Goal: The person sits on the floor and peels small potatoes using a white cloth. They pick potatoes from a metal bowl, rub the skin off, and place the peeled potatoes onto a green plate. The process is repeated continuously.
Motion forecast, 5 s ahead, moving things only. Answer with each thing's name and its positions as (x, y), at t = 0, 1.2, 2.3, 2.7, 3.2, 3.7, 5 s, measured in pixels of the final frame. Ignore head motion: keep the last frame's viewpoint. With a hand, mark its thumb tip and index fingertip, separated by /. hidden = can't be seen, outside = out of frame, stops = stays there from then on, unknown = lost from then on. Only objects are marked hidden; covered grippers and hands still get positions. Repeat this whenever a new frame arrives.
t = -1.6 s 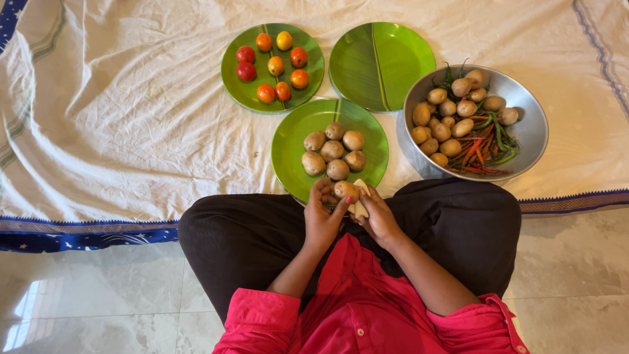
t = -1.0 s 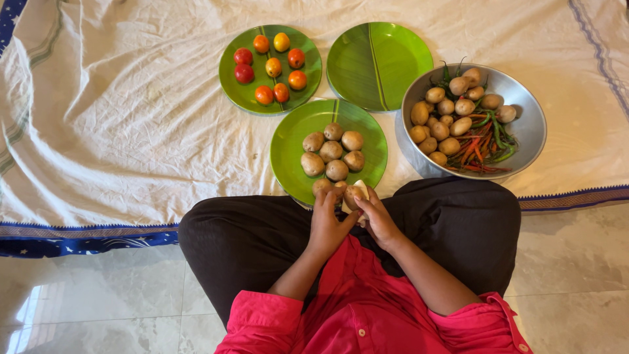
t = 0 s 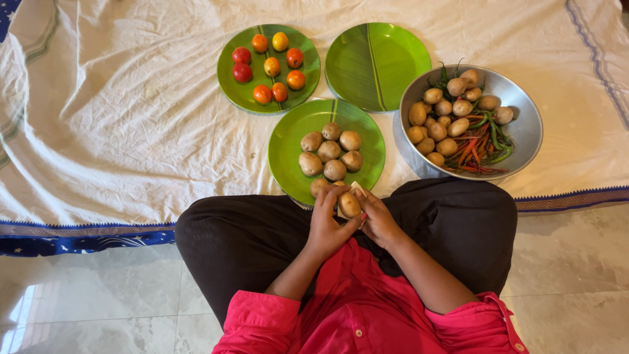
white cloth: (358, 191) (357, 187) (358, 189) (360, 194) (359, 200) (355, 198) (412, 171)
right hand: (361, 189)/(344, 187) (363, 189)/(349, 187) (365, 189)/(351, 191) (349, 206)/(349, 188) (361, 196)/(349, 204) (354, 199)/(344, 195) (412, 166)/(412, 160)

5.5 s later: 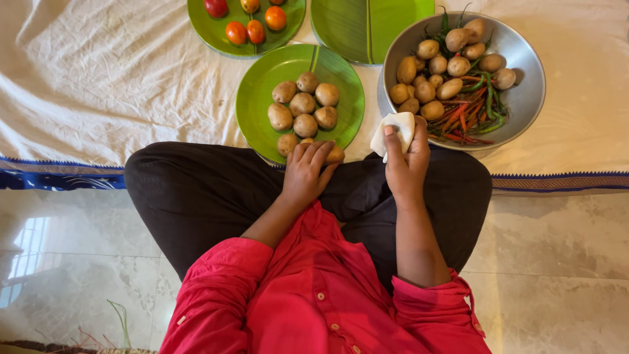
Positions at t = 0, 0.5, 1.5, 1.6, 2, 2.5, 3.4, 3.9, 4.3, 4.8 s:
white cloth: (393, 133) (391, 134) (413, 127) (444, 122) (495, 136) (488, 139) (434, 53) (408, 56) (416, 59) (349, 146)
small brown potato: (333, 154) (326, 145) (320, 139) stops
oval brown potato: (406, 70) (406, 70) (406, 70) (406, 70) (406, 70) (406, 70) (406, 70) (377, 98) (355, 120) (329, 146)
left hand: (336, 166)/(332, 143) (336, 157)/(326, 135) (333, 165)/(331, 142) (332, 166)/(333, 143) (343, 181)/(346, 165) (348, 193)/(347, 168) (354, 186)/(343, 165) (359, 192)/(350, 164) (350, 187)/(347, 168) (313, 170)/(302, 141)
right hand: (389, 129)/(395, 124) (388, 130)/(393, 124) (412, 123)/(419, 113) (443, 116)/(457, 104) (513, 127)/(500, 124) (501, 132)/(495, 129) (427, 63)/(446, 40) (400, 74)/(415, 46) (404, 70)/(424, 45) (335, 150)/(338, 123)

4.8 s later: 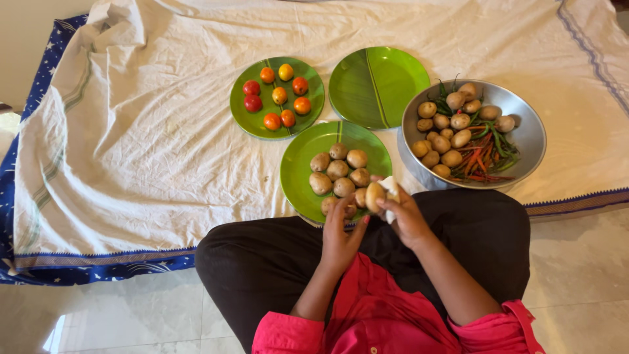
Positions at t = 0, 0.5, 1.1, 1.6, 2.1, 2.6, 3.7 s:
white cloth: (390, 195) (373, 205) (372, 205) (375, 200) (372, 197) (368, 220) (371, 199)
oval brown potato: (375, 197) (366, 208) (359, 204) (365, 209) (372, 216) (358, 204) (366, 212)
left hand: (368, 218)/(354, 196) (372, 226)/(361, 199) (365, 218)/(349, 192) (371, 222)/(358, 196) (380, 232)/(365, 203) (369, 218)/(347, 192) (374, 224)/(356, 200)
right hand: (379, 200)/(376, 178) (371, 205)/(359, 198) (372, 198)/(359, 194) (376, 197)/(361, 194) (379, 195)/(362, 197) (370, 200)/(354, 201) (368, 201)/(358, 197)

